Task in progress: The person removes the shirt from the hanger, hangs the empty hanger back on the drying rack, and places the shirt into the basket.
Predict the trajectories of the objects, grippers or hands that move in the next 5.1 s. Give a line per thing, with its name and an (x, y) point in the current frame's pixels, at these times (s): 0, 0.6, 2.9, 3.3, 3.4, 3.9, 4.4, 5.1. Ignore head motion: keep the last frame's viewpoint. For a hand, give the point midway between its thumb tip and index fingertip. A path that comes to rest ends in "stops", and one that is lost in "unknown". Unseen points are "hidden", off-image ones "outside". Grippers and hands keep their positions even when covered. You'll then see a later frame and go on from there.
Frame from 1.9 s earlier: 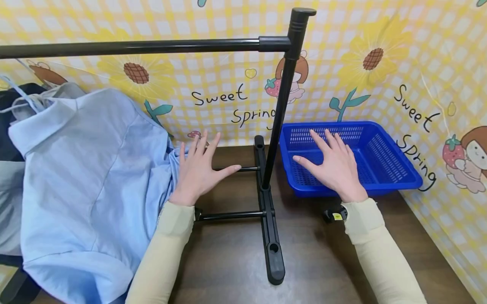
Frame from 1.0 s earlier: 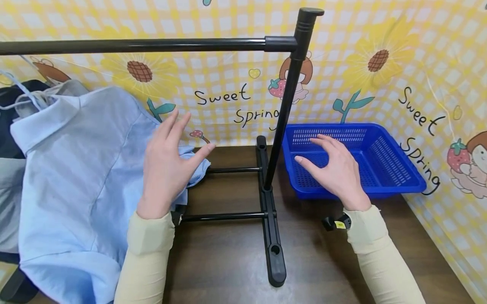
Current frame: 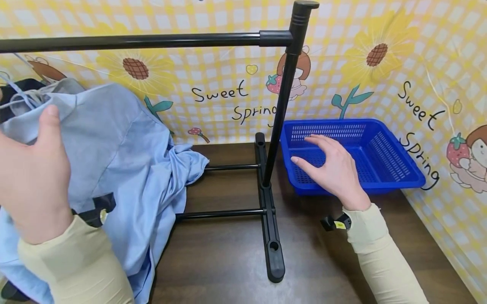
light blue shirt: (107, 177) (102, 177) (156, 194) (202, 215) (210, 215) (219, 221) stops
light blue wire hanger: (32, 103) (37, 106) (149, 162) (184, 173) (205, 170) (253, 176) stops
left hand: (13, 100) (23, 122) (112, 179) (148, 190) (167, 185) (224, 184) (228, 186) (221, 182)
right hand: (291, 149) (290, 150) (300, 138) (312, 138) (317, 138) (277, 176) (267, 190) (267, 189)

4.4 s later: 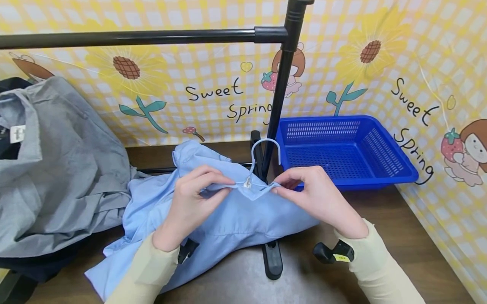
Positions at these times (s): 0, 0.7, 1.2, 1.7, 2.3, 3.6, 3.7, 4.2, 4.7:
light blue wire hanger: (250, 176) (251, 175) (246, 175) (246, 174) (259, 175) (262, 171) (263, 171) (269, 171) (272, 168)
left hand: (224, 185) (217, 181) (216, 189) (217, 190) (227, 191) (212, 196) (213, 196) (217, 195) (208, 199)
right hand: (264, 188) (264, 188) (263, 186) (260, 184) (252, 182) (256, 177) (255, 178) (256, 175) (260, 169)

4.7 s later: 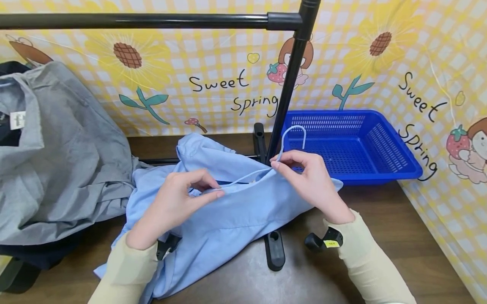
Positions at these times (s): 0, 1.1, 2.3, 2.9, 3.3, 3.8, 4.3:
light blue wire hanger: (277, 162) (279, 157) (285, 144) (289, 146) (287, 147) (291, 145) (290, 145)
left hand: (212, 192) (196, 205) (192, 206) (184, 212) (183, 224) (183, 220) (189, 208)
right hand: (265, 163) (267, 155) (276, 138) (278, 141) (278, 143) (282, 140) (283, 139)

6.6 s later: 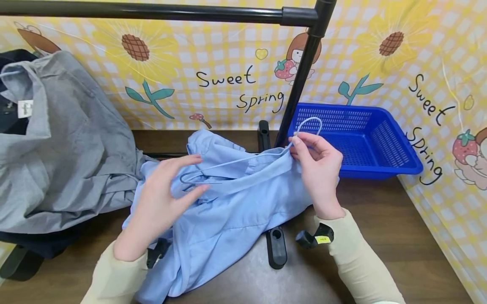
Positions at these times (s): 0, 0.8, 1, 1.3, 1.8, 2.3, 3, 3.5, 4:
light blue wire hanger: (292, 144) (259, 157) (251, 161) (230, 160) (186, 155) (137, 143) (115, 131) (109, 129) (88, 113)
left hand: (198, 175) (235, 169) (229, 168) (208, 166) (163, 162) (117, 151) (97, 143) (91, 140) (67, 126)
right hand: (286, 136) (253, 151) (248, 158) (246, 165) (248, 167) (252, 159) (259, 111) (245, 33) (231, 15)

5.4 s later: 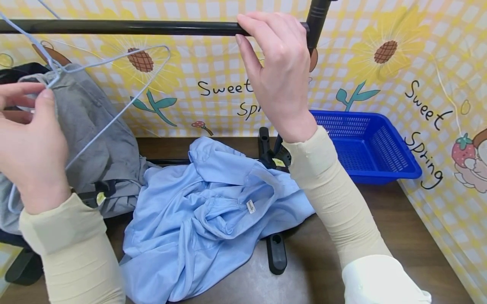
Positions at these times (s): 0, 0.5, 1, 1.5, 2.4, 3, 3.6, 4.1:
light blue shirt: (213, 218) (213, 218) (213, 218) (213, 218) (213, 218) (219, 203) (213, 185) (215, 189)
light blue wire hanger: (58, 73) (63, 89) stops
left hand: (36, 86) (41, 107) (41, 111) (88, 111) (195, 218) (169, 199) (145, 160) (193, 182)
right hand: (229, 26) (229, 27) (231, 26) (231, 30) (249, 177) (258, 174) (233, 185) (221, 181)

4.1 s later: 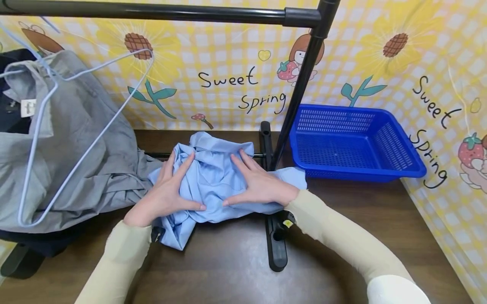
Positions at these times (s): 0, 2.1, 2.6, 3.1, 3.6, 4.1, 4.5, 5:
light blue shirt: (215, 184) (293, 105) (401, 77) (356, 118) (341, 138) (336, 140) (332, 137) (327, 142)
left hand: (193, 177) (267, 154) (359, 114) (333, 137) (315, 151) (319, 150) (329, 163) (273, 154)

